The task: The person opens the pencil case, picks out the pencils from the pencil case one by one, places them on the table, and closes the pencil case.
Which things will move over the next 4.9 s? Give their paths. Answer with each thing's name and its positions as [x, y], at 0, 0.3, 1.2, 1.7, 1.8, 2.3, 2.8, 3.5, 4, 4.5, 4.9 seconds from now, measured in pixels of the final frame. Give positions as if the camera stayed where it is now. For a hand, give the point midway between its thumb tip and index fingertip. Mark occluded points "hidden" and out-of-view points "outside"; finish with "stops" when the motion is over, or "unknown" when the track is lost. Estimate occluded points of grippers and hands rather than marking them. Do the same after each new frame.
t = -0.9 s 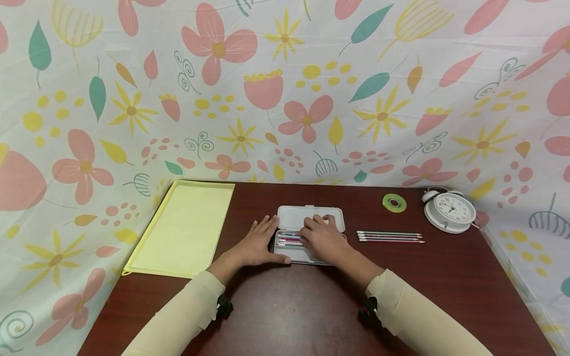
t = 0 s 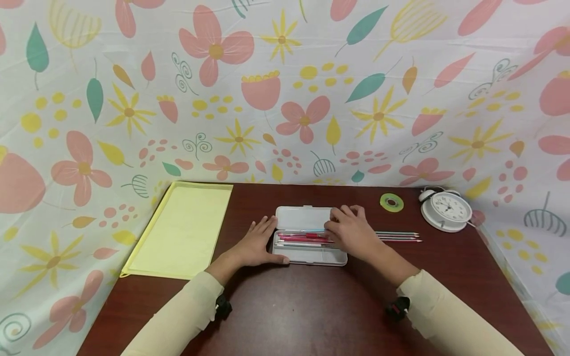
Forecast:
blue striped pencil: [335, 235] [352, 231] [389, 242] stops
right hand: [336, 233] [356, 232] [391, 242] [392, 243] [392, 243] [386, 241] [351, 240] [340, 244] [332, 242] [318, 240] [318, 240]

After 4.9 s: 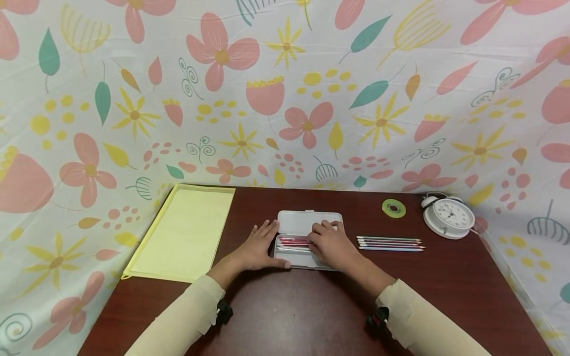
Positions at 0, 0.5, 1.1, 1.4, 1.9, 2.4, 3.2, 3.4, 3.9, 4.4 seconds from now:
pink striped pencil: [310, 241] [329, 239] [374, 242] [386, 248] [390, 250] stops
right hand: [319, 245] [342, 240] [384, 243] [397, 250] [401, 252] [396, 252] [336, 256] [337, 256] [339, 256] [332, 253]

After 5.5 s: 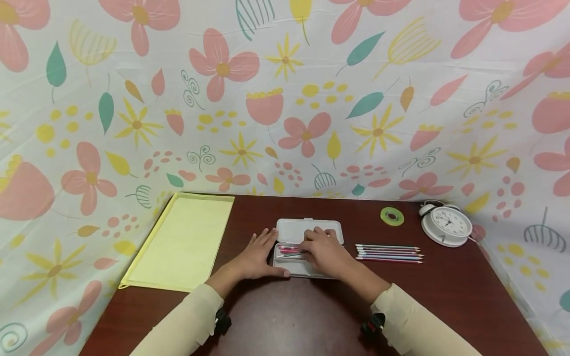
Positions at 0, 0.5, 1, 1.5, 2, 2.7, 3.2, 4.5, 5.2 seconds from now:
dark gray striped pencil: [308, 253] [316, 243] [364, 244] [389, 259] [390, 261] [391, 263] stops
right hand: [310, 254] [327, 245] [367, 247] [390, 260] [391, 261] [391, 263] [391, 263] [331, 263] [340, 219]

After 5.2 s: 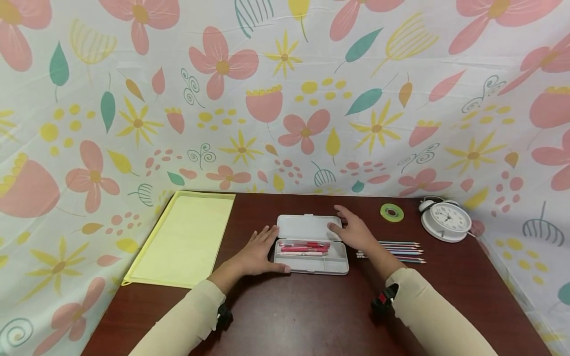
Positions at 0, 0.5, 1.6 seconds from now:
right hand: [340, 215] [346, 212] [336, 261]

